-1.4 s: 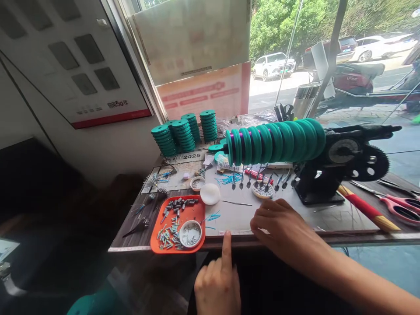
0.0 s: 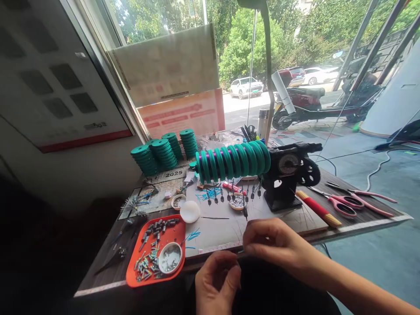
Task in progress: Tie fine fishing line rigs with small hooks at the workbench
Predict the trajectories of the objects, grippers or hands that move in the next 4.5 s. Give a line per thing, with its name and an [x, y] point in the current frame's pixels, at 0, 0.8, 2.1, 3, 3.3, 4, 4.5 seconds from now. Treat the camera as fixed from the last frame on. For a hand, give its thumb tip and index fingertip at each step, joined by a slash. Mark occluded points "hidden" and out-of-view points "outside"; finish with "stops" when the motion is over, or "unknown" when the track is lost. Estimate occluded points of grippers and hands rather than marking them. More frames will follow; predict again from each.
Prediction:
fishing line rig with dark sinker: [245, 212] [249, 215] [247, 217] [236, 215] [235, 216] [238, 217] [242, 218]
left hand: [242, 269]/[237, 265] [242, 252]/[244, 262] [242, 265]/[248, 260] [244, 271]/[240, 277] [242, 271]/[240, 275] [241, 264]/[241, 256] [239, 271]/[242, 276]
right hand: [244, 248]/[249, 256] [245, 251]/[253, 266] [247, 259]/[246, 267] [251, 266]/[251, 271] [238, 263]/[242, 268] [238, 262]/[244, 270] [241, 268]/[246, 275]

